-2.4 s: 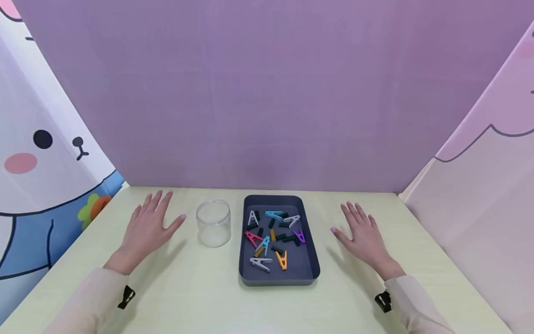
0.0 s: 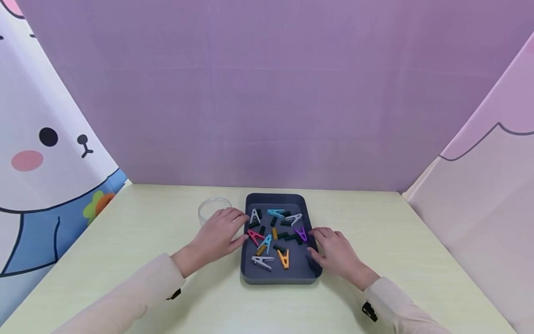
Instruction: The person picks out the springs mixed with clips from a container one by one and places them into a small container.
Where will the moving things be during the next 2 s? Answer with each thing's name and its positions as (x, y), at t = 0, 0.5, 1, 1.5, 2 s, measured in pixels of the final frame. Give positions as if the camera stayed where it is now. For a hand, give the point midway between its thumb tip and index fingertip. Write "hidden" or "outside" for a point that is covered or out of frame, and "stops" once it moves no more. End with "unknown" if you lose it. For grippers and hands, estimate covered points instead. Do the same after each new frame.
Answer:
left hand: (246, 227) (255, 236) (260, 244) (262, 248) (263, 248)

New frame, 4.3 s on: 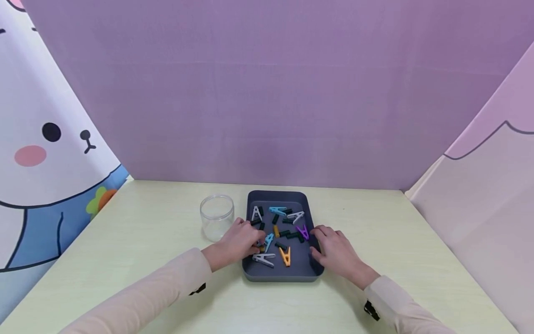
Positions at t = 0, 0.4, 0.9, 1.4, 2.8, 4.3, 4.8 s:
yellow spring: (261, 249) (262, 246) (260, 237) (257, 224) (224, 202) hidden hidden
left hand: (259, 249) (260, 247) (259, 239) (253, 227) (222, 204) (236, 204) (254, 221)

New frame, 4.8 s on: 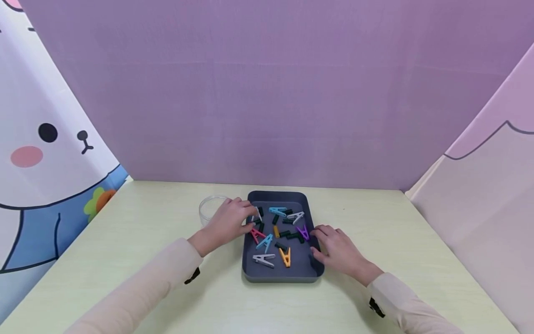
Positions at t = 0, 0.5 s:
left hand: (255, 222) (268, 240)

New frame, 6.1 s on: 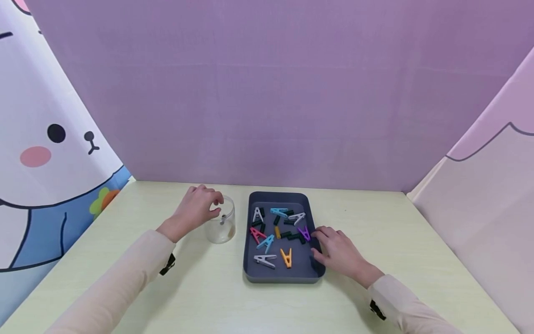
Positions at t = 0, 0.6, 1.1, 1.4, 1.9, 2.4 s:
left hand: (218, 208) (226, 205) (241, 207) (251, 216) (262, 227) (272, 228)

